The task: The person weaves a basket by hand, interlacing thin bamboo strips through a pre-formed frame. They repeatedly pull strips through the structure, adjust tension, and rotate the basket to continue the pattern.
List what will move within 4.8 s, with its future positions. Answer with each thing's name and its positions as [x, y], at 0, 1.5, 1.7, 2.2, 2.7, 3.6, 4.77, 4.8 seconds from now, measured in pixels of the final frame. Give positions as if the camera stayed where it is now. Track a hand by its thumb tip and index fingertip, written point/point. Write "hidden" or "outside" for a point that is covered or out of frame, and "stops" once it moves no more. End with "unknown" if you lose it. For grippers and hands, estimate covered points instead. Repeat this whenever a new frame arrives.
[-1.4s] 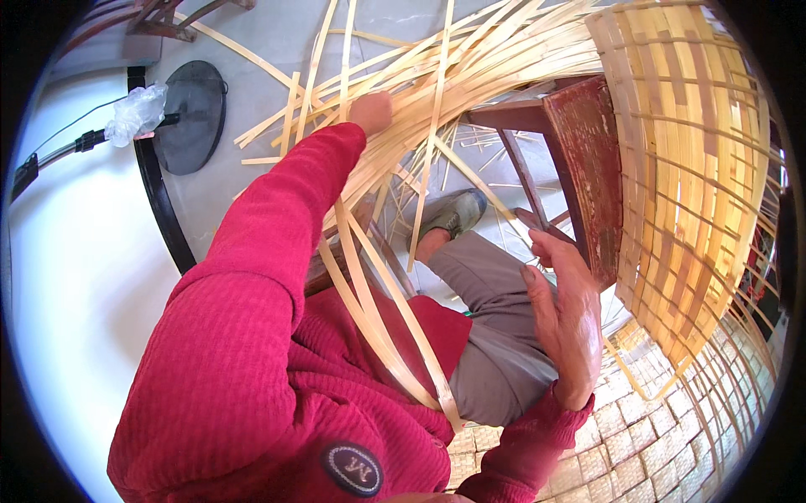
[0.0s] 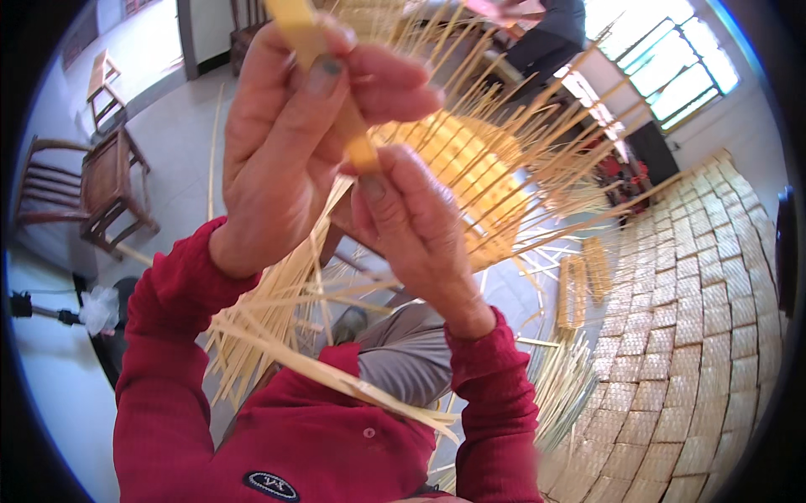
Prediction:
long thin bamboo strip: [330, 88] [423, 357] [443, 326] [495, 356] [596, 373] [586, 351] [535, 305] [538, 291]
thin pale bamboo strip: hidden hidden hidden [530, 105] [570, 158] [556, 216] [584, 246] [583, 248]
left hand: [301, 67]/[342, 26] [380, 69]/[379, 44] [407, 47]/[407, 26] [469, 130]/[476, 107] [493, 144]/[488, 125] [495, 197]/[526, 157] [545, 226]/[528, 228] [543, 227]/[528, 229]
right hand: [366, 189]/[359, 171] [540, 374]/[533, 370] [546, 391]/[539, 389] [541, 422]/[535, 420] [547, 410]/[542, 407] [541, 393]/[534, 390] [532, 262]/[535, 252] [530, 261]/[531, 253]

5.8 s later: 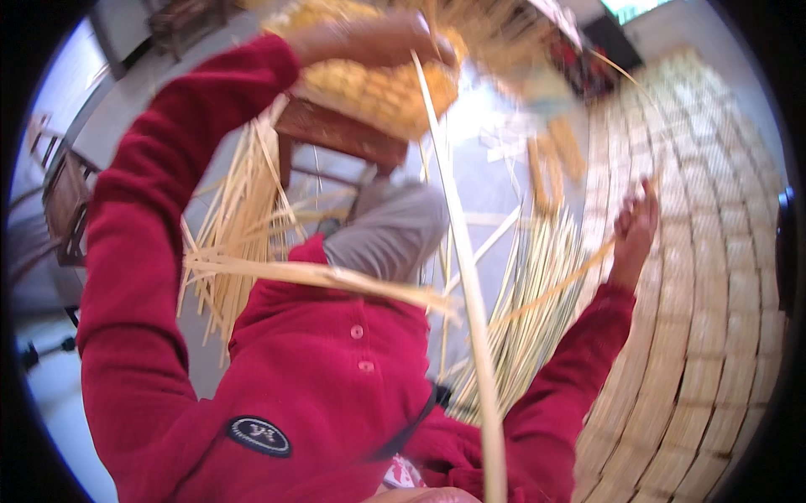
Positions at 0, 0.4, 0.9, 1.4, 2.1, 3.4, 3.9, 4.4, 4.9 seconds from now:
woven bamboo basket: [371, 73] [371, 73] [371, 73] [371, 73] [366, 62] [344, 52] [358, 47] [357, 74] [346, 69]
long thin bamboo strip: [592, 262] [602, 196] [474, 98] [469, 85] [474, 101] [476, 105] [477, 86] [485, 120] [461, 131]
thin pale bamboo strip: [463, 251] [383, 170] [377, 189] hidden hidden hidden hidden hidden hidden
left hand: [429, 62]/[445, 65] [408, 93]/[431, 91] [406, 102]/[431, 95] outside [367, 35]/[372, 38] [325, 45]/[341, 20] [336, 26]/[340, 11] [332, 71]/[338, 54] [317, 58]/[317, 60]
right hand: [645, 194]/[642, 178] [630, 102]/[611, 69] [490, 117]/[482, 107] [484, 102]/[476, 96] [491, 115]/[483, 113] [477, 113]/[470, 106] [485, 76]/[473, 82] [502, 116]/[492, 112] [444, 134]/[467, 109]

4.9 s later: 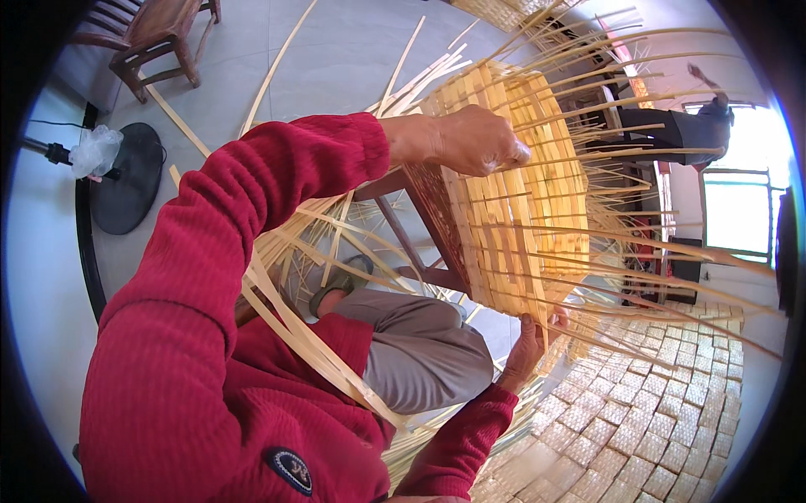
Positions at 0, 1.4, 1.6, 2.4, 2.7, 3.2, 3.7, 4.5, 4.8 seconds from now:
woven bamboo basket: [514, 189] [544, 270] [532, 250] [528, 282] [525, 275] [554, 244] [553, 228] [551, 216] [552, 222]
long thin bamboo strip: [542, 321] [535, 303] [521, 291] [500, 288] [493, 285] [521, 276] [552, 307] [504, 363] [513, 354]
left hand: [509, 162]/[506, 162] [513, 235]/[541, 235] [519, 286]/[535, 283] [493, 290]/[502, 282] [500, 289]/[519, 278] [494, 263]/[496, 250] [481, 255]/[485, 242] stops
right hand: [529, 314]/[560, 303] [533, 313]/[535, 303] [524, 305]/[525, 287] [507, 290]/[506, 294] [498, 282]/[496, 274] [534, 284]/[544, 278] [587, 305]/[583, 287] [563, 279]/[551, 262] [563, 280]/[553, 271]

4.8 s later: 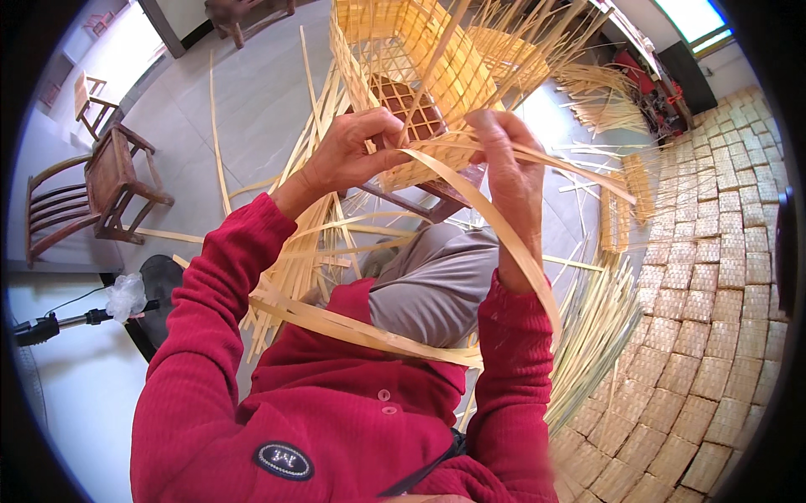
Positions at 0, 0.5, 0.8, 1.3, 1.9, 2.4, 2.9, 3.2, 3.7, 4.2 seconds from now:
woven bamboo basket: [413, 82] [419, 81] [424, 84] [417, 90] [398, 90] [416, 89] [415, 95] [417, 91] stops
long thin bamboo strip: [504, 226] [523, 188] [504, 153] [473, 113] [457, 122] [450, 142] [457, 145] [451, 142] [453, 143] [458, 148]
thin pale bamboo strip: [554, 163] [536, 147] [491, 171] hidden hidden hidden hidden hidden hidden hidden
left hand: [404, 155]/[398, 143] [404, 141]/[398, 137] [408, 142]/[405, 134] [367, 129]/[361, 122] [340, 102]/[340, 68] [365, 57]/[371, 55] [424, 159]/[398, 114] [438, 150]/[410, 105] [441, 149]/[416, 105] [443, 152]/[402, 99]
right hand: [486, 122]/[474, 122] [543, 121]/[528, 120] [534, 177]/[529, 169] [496, 147]/[534, 110] [475, 129]/[474, 126] [461, 151]/[458, 145] [459, 153]/[458, 150] [457, 151]/[455, 150] [458, 152]/[456, 150] [465, 158]/[462, 156]

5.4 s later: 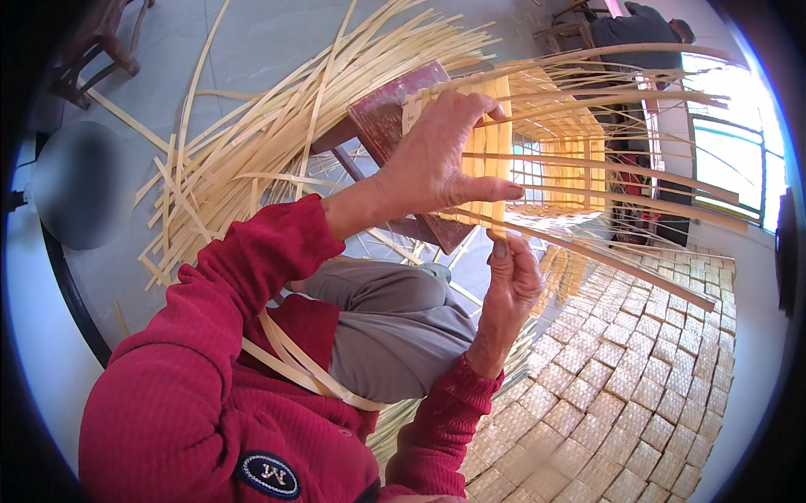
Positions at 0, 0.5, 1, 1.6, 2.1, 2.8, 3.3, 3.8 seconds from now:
woven bamboo basket: [506, 145] [507, 154] [528, 165] [525, 188] [514, 186] [524, 159] [534, 162] [535, 149]
long thin bamboo strip: [497, 230] [502, 231] [506, 220] [507, 231] [478, 211] [494, 179] [533, 217] [525, 349]
left hand: [509, 197]/[500, 116] [505, 189]/[501, 116] [508, 215]/[539, 210] [495, 222]/[497, 214] [472, 208]/[482, 198] [476, 186]/[488, 167] [455, 171]/[453, 158] [464, 181]/[457, 157]
right hand: [495, 244]/[495, 234] [499, 245]/[498, 235] [502, 233]/[505, 227] [505, 234]/[507, 237] [485, 211]/[495, 218] [498, 185]/[508, 193] [542, 210]/[543, 201] [540, 259]/[551, 165]

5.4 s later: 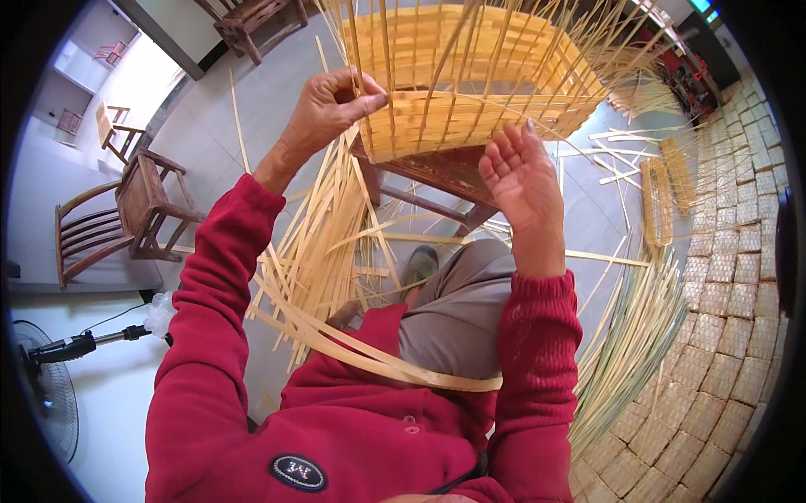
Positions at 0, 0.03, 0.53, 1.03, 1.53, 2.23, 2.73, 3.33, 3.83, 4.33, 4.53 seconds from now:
woven bamboo basket: [466, 86] [466, 86] [473, 74] [470, 72] [462, 70] [447, 94] [438, 89] [425, 83] [431, 90] stops
long thin bamboo strip: [542, 126] [560, 140] [596, 128] [583, 176] [584, 160] [598, 155] [593, 193] [539, 265] [624, 262] [602, 141] [593, 148]
thin pale bamboo strip: hidden hidden hidden hidden hidden hidden hidden [547, 138] [529, 129] [578, 194] hidden
left hand: [381, 98]/[378, 100] [383, 98]/[380, 99] [431, 107]/[438, 88] [468, 108]/[460, 98] [475, 97]/[467, 89] [400, 111]/[404, 96] [471, 126]/[472, 112] [469, 126]/[461, 115] [470, 126]/[461, 118] [471, 95]/[471, 92] [468, 99]/[470, 93]
right hand: [523, 128]/[511, 130] [529, 124]/[516, 125] [539, 111]/[533, 110] [523, 93]/[507, 69] [525, 108]/[515, 104] [543, 141]/[537, 142] [570, 153]/[566, 145] [514, 109]/[502, 112] [558, 128]/[563, 116] [568, 148]/[568, 137] [583, 153]/[592, 138]

